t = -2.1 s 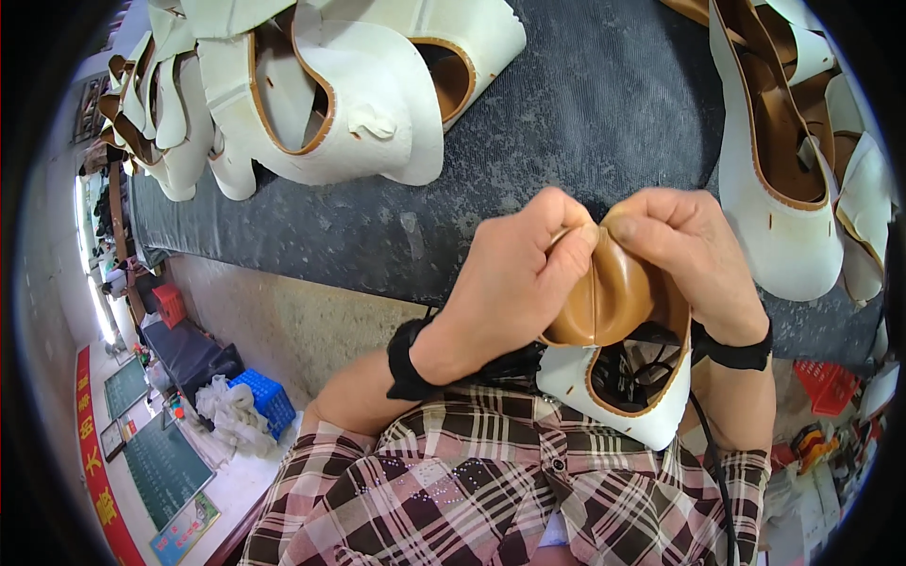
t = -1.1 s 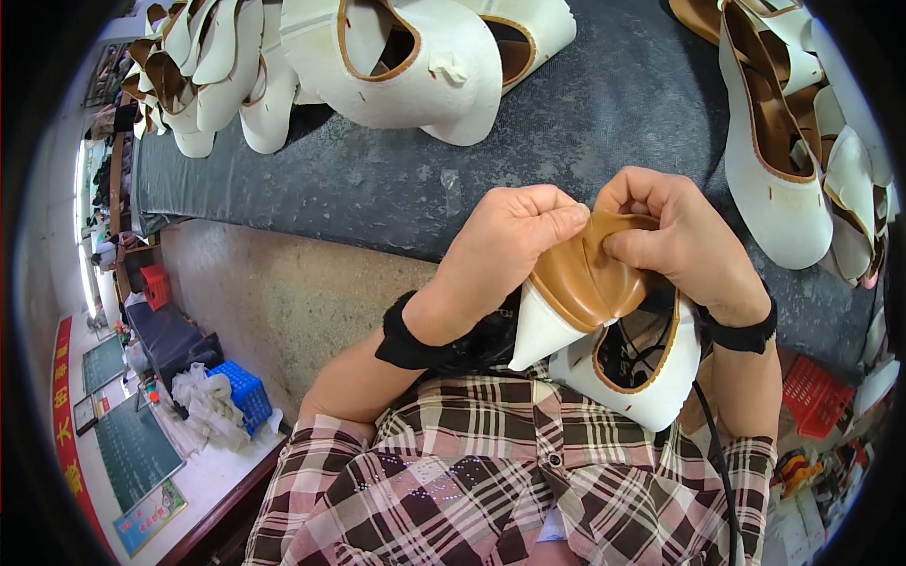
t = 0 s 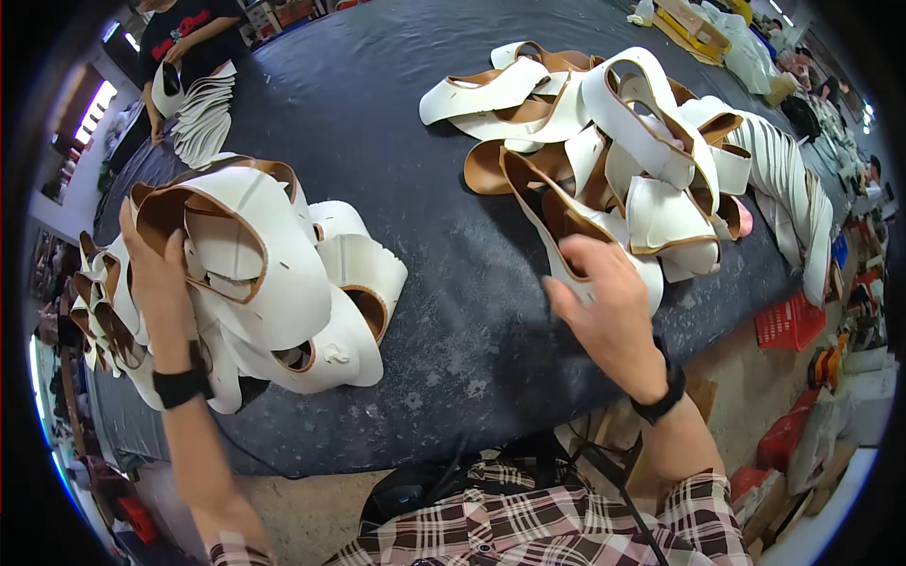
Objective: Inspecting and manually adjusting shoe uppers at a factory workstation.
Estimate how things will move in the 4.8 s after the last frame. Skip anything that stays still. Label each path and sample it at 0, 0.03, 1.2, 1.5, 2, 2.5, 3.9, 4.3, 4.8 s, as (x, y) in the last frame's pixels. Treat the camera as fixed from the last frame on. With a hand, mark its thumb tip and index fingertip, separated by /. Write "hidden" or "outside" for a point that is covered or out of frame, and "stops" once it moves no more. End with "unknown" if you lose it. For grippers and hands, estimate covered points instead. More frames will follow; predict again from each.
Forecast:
white shoe upper with tan lining: (241, 255) (237, 256) (279, 268) stops
white shoe upper with tan lining: (573, 233) (573, 230) (540, 407) (531, 414) (519, 426) (525, 427) (523, 408) (525, 407) (539, 397)
left hand: (156, 228)/(121, 198) (160, 230)/(121, 201) (488, 343)/(487, 336) (480, 359)/(489, 344) (475, 362)/(476, 353) (477, 362)/(479, 355) (487, 350)/(488, 346) (496, 358)/(497, 345) (499, 360)/(500, 354)
right hand: (548, 289)/(562, 255) (544, 277)/(563, 234) (507, 337)/(502, 341) (497, 339)/(495, 345) (496, 348)/(489, 350) (503, 360)/(494, 360) (511, 348)/(509, 349) (524, 350)/(521, 351) (523, 347)/(516, 351)

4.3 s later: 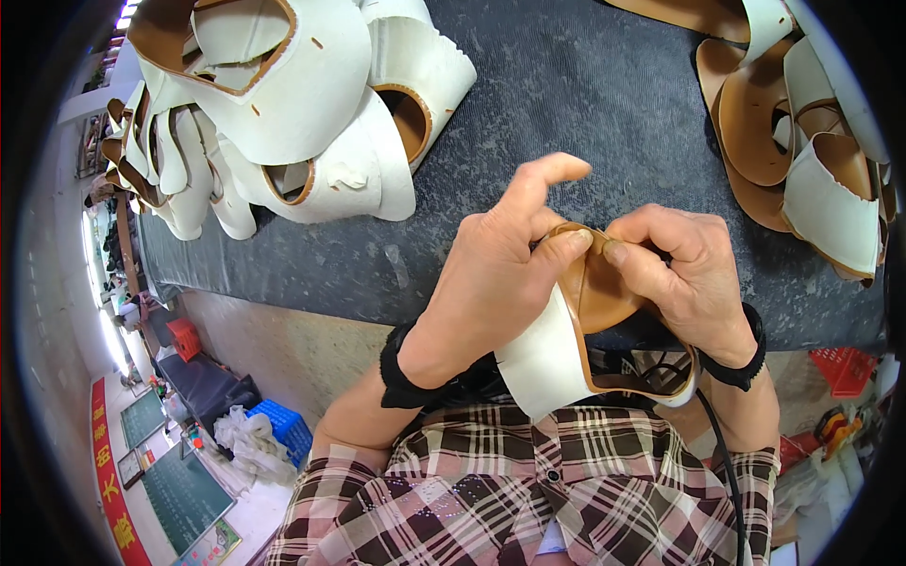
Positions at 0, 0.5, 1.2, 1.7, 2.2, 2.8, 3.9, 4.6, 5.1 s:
white shoe upper with tan lining: (583, 325) (608, 320) (605, 322) (603, 328) (607, 333) (600, 333) (569, 347) (552, 370) (592, 376)
left hand: (570, 238)/(578, 218) (573, 245)/(578, 237) (578, 233)/(582, 225) (579, 230)/(577, 226) (587, 238)/(585, 230) (582, 259)/(594, 234) (537, 258)/(548, 256) (526, 284)/(530, 286) (555, 284)/(567, 288)
right hand: (615, 247)/(610, 244) (615, 238)/(601, 238) (616, 241)/(607, 236) (616, 241)/(601, 234) (619, 255)/(608, 250) (624, 265)/(617, 266) (583, 291)/(576, 279) (567, 312)/(545, 280) (610, 315)/(578, 291)

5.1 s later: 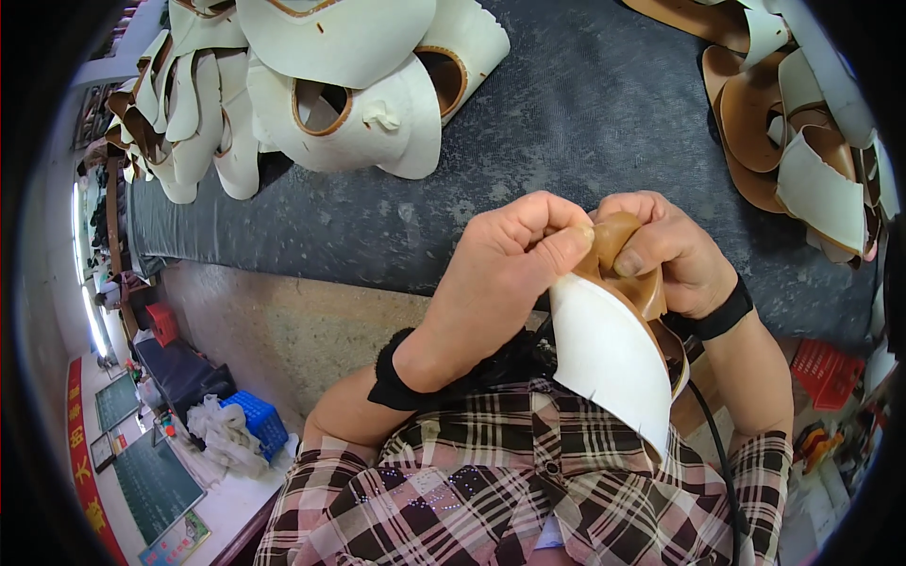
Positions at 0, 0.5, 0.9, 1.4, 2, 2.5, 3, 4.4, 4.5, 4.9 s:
white shoe upper with tan lining: (616, 325) (650, 324) (601, 330) (584, 187) (624, 249) (659, 259) (667, 236) outside stops
white shoe upper with tan lining: (701, 20) (701, 20) (701, 20) (701, 20) (701, 20) (701, 20) (701, 20) (585, 138) (593, 148) (651, 201)
left hand: (582, 230)/(590, 238) (607, 237)/(611, 238) (558, 255)/(551, 263) (512, 225)/(516, 231) (536, 225)/(545, 244) (602, 222)/(605, 246) (606, 213)/(597, 217) (616, 91)/(554, 35) (603, 97)/(544, 59) (609, 140)/(570, 47)
right hand: (632, 264)/(602, 240) (642, 264)/(608, 247) (584, 278)/(574, 259) (541, 261)/(561, 243) (565, 253)/(564, 209) (646, 232)/(611, 214) (635, 224)/(607, 196) (613, 244)/(606, 215) (623, 264)/(615, 231) (693, 269)/(674, 255)

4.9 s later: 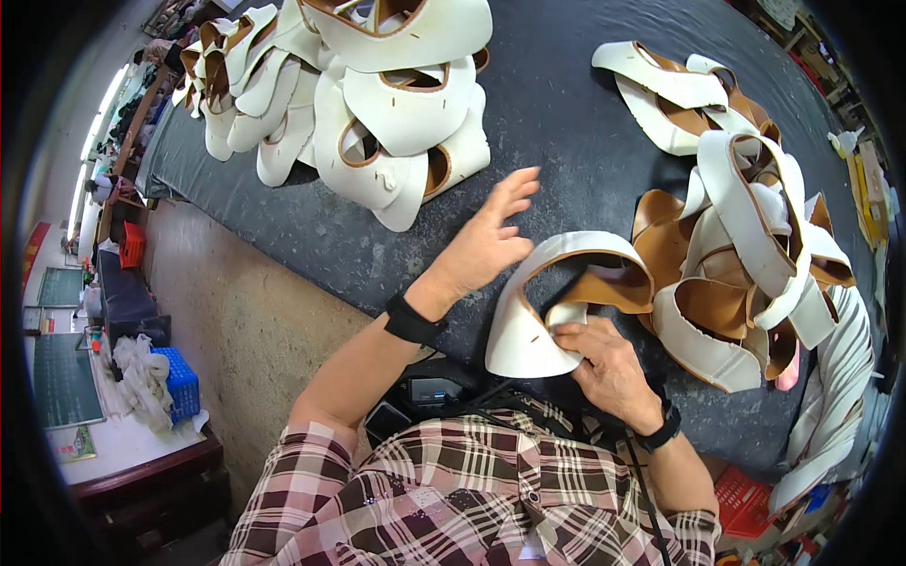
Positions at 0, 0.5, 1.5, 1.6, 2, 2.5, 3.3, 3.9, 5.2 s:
white shoe upper with tan lining: (559, 300) (537, 324) (520, 393) (521, 396) (528, 399) (521, 395) (527, 399) (530, 399) (524, 408)
left hand: (527, 245)/(528, 172) (572, 233)/(597, 221) (550, 293)/(552, 288) (557, 291)/(559, 291) (556, 289)/(549, 281) (545, 289)/(549, 292) (540, 297)/(548, 288) (547, 291)/(550, 286) (550, 296)/(547, 299)
right hand: (577, 358)/(560, 342) (603, 336)/(589, 334) (568, 282)/(564, 288) (575, 280)/(567, 288) (582, 286)/(579, 285) (569, 297)/(571, 291) (570, 295)/(573, 291) (574, 292)/(576, 291) (564, 300)/(573, 286)

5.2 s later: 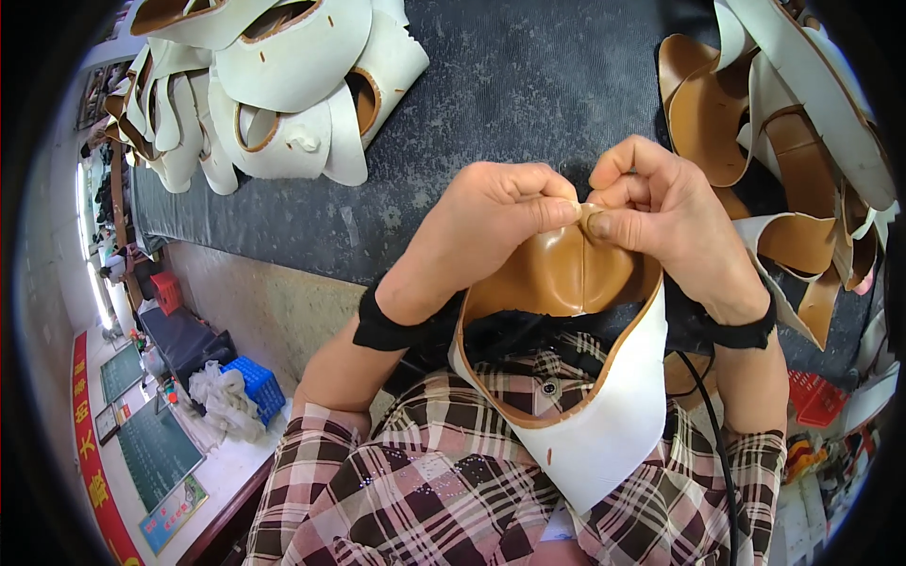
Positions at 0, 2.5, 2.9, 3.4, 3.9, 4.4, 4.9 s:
white shoe upper with tan lining: (569, 361) (206, 39) (219, 51) stops
white shoe upper with tan lining: hidden outside outside (523, 222) (491, 265) (565, 258) (570, 263)
left hand: (572, 213)/(569, 215) (159, 57)/(137, 25) (246, 79)/(288, 44) (504, 128)/(467, 58) (474, 153)/(467, 92) (558, 129)/(564, 112) (557, 129)/(551, 115)
right hand: (592, 217)/(601, 192) outside unknown

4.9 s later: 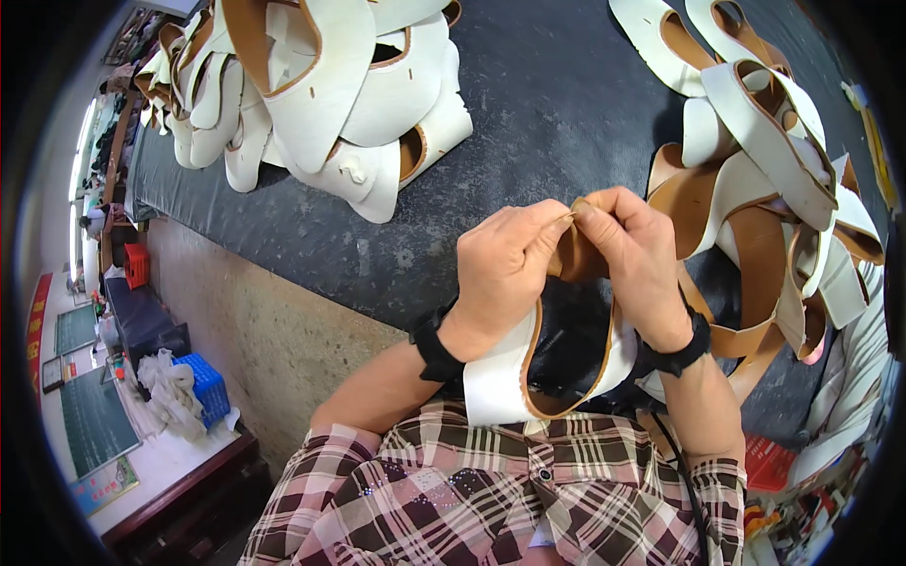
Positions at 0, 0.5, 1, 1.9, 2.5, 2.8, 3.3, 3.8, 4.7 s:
white shoe upper with tan lining: (549, 325) (540, 330) (536, 317) (540, 315) (541, 313) (541, 311) (539, 309) (545, 316) (577, 371)
left hand: (564, 219)/(562, 207) (547, 228)/(546, 216) (546, 219)/(550, 208) (554, 214)/(550, 210) (554, 212)/(554, 211) (557, 212)/(557, 211) (559, 217)/(563, 188) (560, 226)/(569, 209) (543, 250)/(545, 256)
right hand: (581, 210)/(574, 216) (576, 226)/(566, 222) (570, 224)/(562, 222) (570, 228)/(560, 230) (573, 228)/(564, 230) (575, 223)/(570, 229) (589, 232)/(585, 226) (591, 234)/(587, 229) (576, 273)/(577, 266)

